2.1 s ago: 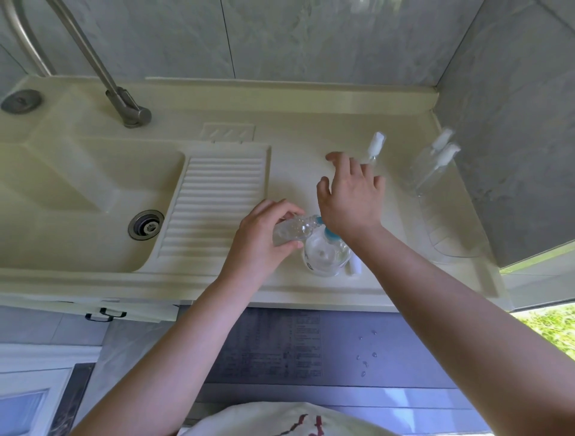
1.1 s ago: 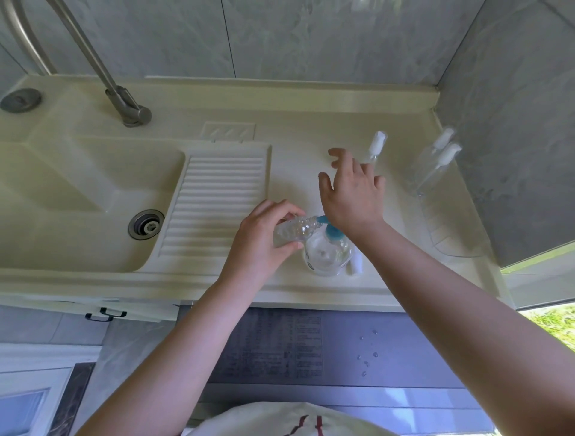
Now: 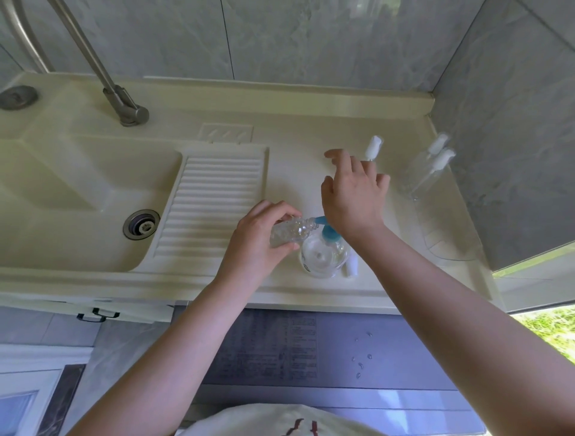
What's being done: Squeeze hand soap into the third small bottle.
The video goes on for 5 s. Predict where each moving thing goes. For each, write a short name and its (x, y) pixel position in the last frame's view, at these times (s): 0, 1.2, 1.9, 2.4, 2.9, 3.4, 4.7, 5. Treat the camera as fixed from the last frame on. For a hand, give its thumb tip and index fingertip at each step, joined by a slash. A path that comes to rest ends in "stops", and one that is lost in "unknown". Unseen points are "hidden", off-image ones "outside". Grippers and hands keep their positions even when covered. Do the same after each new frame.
right hand: (338, 180)/(333, 155) (332, 188)/(327, 174) (331, 189)/(328, 168) (335, 184)/(334, 155) (329, 189)/(328, 170) (329, 185)/(331, 166) (323, 172)/(324, 156) (316, 174)/(324, 152)

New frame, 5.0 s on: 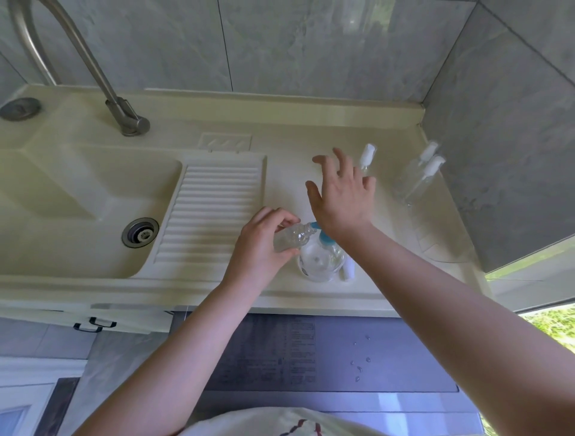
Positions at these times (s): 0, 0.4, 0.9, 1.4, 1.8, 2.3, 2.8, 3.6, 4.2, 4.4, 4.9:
right hand: (314, 180)/(321, 158) (316, 180)/(322, 159) (316, 188)/(319, 170) (317, 185)/(322, 166) (314, 191)/(321, 176) (312, 184)/(325, 165) (316, 186)/(328, 168) (321, 180)/(330, 162) (321, 187)/(324, 169) (325, 188)/(327, 171) (341, 186)/(342, 167)

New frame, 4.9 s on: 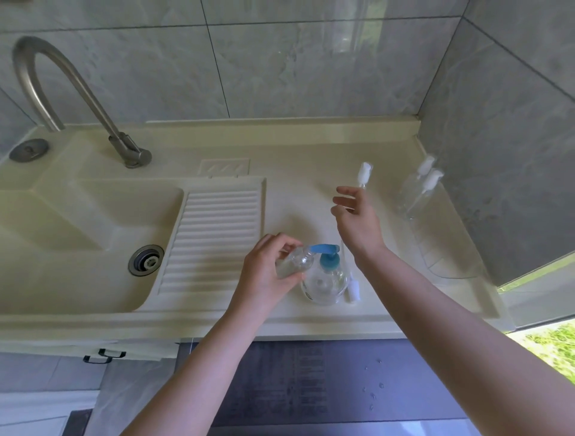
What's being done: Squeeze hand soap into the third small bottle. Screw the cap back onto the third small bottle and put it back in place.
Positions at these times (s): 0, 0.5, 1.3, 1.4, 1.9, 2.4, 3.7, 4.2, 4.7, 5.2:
small clear plastic bottle: (294, 263) (287, 265) (288, 270) (288, 267) (290, 250) (289, 247) (330, 284) (345, 296) (344, 292) (346, 282)
white spray cap with tube: (353, 289) (353, 289) (363, 285) (368, 281) (397, 226) (447, 202) (376, 222) (398, 210) (386, 207) (399, 211)
left hand: (306, 275)/(302, 248) (301, 279)/(295, 251) (300, 277)/(292, 249) (301, 273)/(291, 247) (310, 258)/(289, 232) (314, 255)/(290, 231) (354, 273)/(363, 237) (364, 266)/(386, 245) (364, 260)/(374, 208) (381, 272)/(352, 220)
right hand: (339, 208)/(338, 189) (353, 258)/(364, 244) (358, 289)/(370, 274) (364, 283)/(377, 269) (390, 226)/(401, 222) (455, 198)/(437, 186) (388, 230)/(358, 188) (385, 232)/(367, 168) (380, 225)/(361, 168) (339, 202)/(389, 228)

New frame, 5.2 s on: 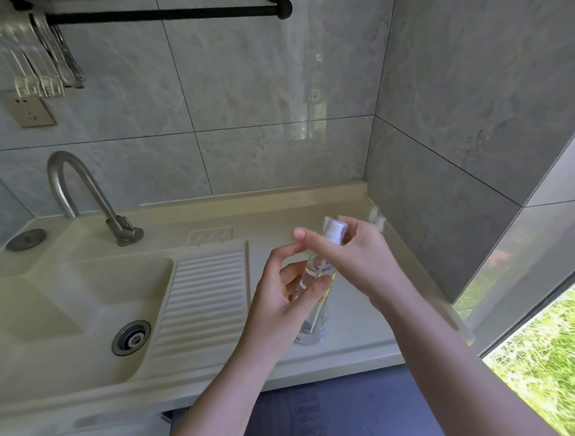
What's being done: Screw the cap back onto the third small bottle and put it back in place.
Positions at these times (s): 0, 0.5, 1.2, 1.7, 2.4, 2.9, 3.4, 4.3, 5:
small clear plastic bottle: (314, 290) (303, 282) (317, 287) (315, 283) (309, 279) (319, 287) (370, 297) (398, 247) (382, 254)
white spray cap with tube: (333, 232) (317, 226) (338, 240) (359, 249) (347, 259) (358, 263) (395, 266) (404, 229) (387, 239)
left hand: (334, 277)/(312, 247) (314, 267)/(300, 251) (334, 277)/(316, 261) (341, 293)/(318, 266) (334, 290)/(319, 259) (344, 302)/(327, 271) (390, 307)/(367, 284) (381, 268)/(376, 252) (370, 269)/(365, 255)
right hand: (297, 230)/(335, 248) (352, 229)/(334, 202) (339, 255)/(327, 221) (325, 246)/(379, 263) (340, 244)/(343, 246) (340, 262)/(349, 262) (374, 273)/(387, 266) (395, 242)/(402, 229) (380, 251)/(385, 236)

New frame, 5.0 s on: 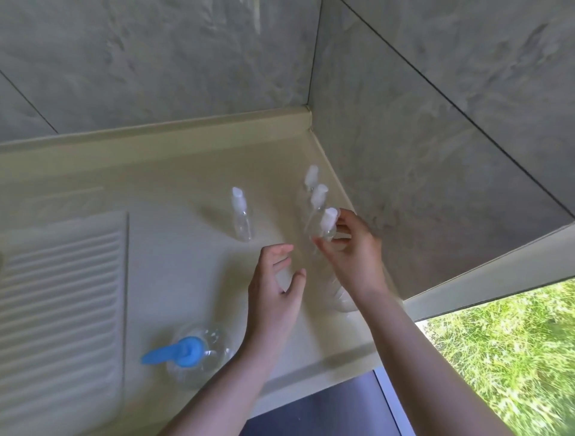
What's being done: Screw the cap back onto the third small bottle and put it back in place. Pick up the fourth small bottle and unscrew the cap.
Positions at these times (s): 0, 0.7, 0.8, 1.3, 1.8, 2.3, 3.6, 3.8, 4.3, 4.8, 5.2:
small clear plastic bottle: (243, 226) (243, 226) (243, 226) (243, 226) (242, 221) (144, 247) outside outside outside outside outside
white spray cap with tube: (238, 199) (238, 199) (238, 199) (238, 199) (240, 200) (179, 180) outside outside outside outside outside
left hand: (300, 272)/(293, 251) (299, 261)/(289, 236) (288, 252)/(279, 226) (163, 233)/(150, 210) (164, 259)/(175, 237) (163, 265)/(142, 231) outside outside outside outside outside
right hand: (317, 237)/(326, 214) (322, 227)/(349, 189) (325, 212)/(352, 172) (239, 212)/(236, 172) (230, 220)/(235, 191) (144, 219)/(151, 181) outside/(25, 371) outside/(48, 431) outside/(112, 419) outside outside

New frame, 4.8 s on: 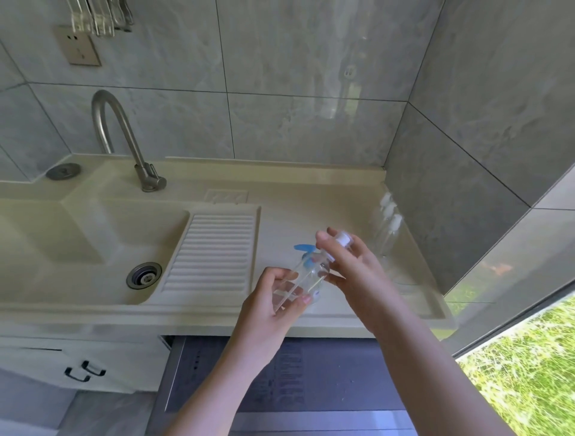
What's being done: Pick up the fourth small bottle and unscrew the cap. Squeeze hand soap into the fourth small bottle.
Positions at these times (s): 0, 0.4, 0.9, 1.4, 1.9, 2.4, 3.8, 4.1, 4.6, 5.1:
small clear plastic bottle: (300, 280) (295, 279) (295, 278) (267, 277) (262, 274) (263, 263) (273, 254) stops
white spray cap with tube: (338, 245) (330, 245) (330, 245) (386, 226) (345, 293) (342, 277) (327, 264) (327, 264) (327, 264) hidden
left hand: (309, 295)/(297, 281) (303, 293)/(292, 279) (301, 295)/(288, 280) (276, 288)/(267, 275) (266, 285)/(261, 270) (264, 280)/(257, 258) (271, 267)/(279, 241) (280, 263)/(278, 242) (275, 261)/(275, 242) (274, 263)/(274, 242)
right hand: (312, 238)/(322, 230) (320, 241)/(315, 229) (327, 255)/(317, 230) (386, 222)/(393, 221) (343, 288)/(349, 293) (342, 283)/(345, 281) (298, 229)/(291, 230) (295, 227)/(288, 228) (295, 222)/(291, 222) (300, 219)/(301, 211)

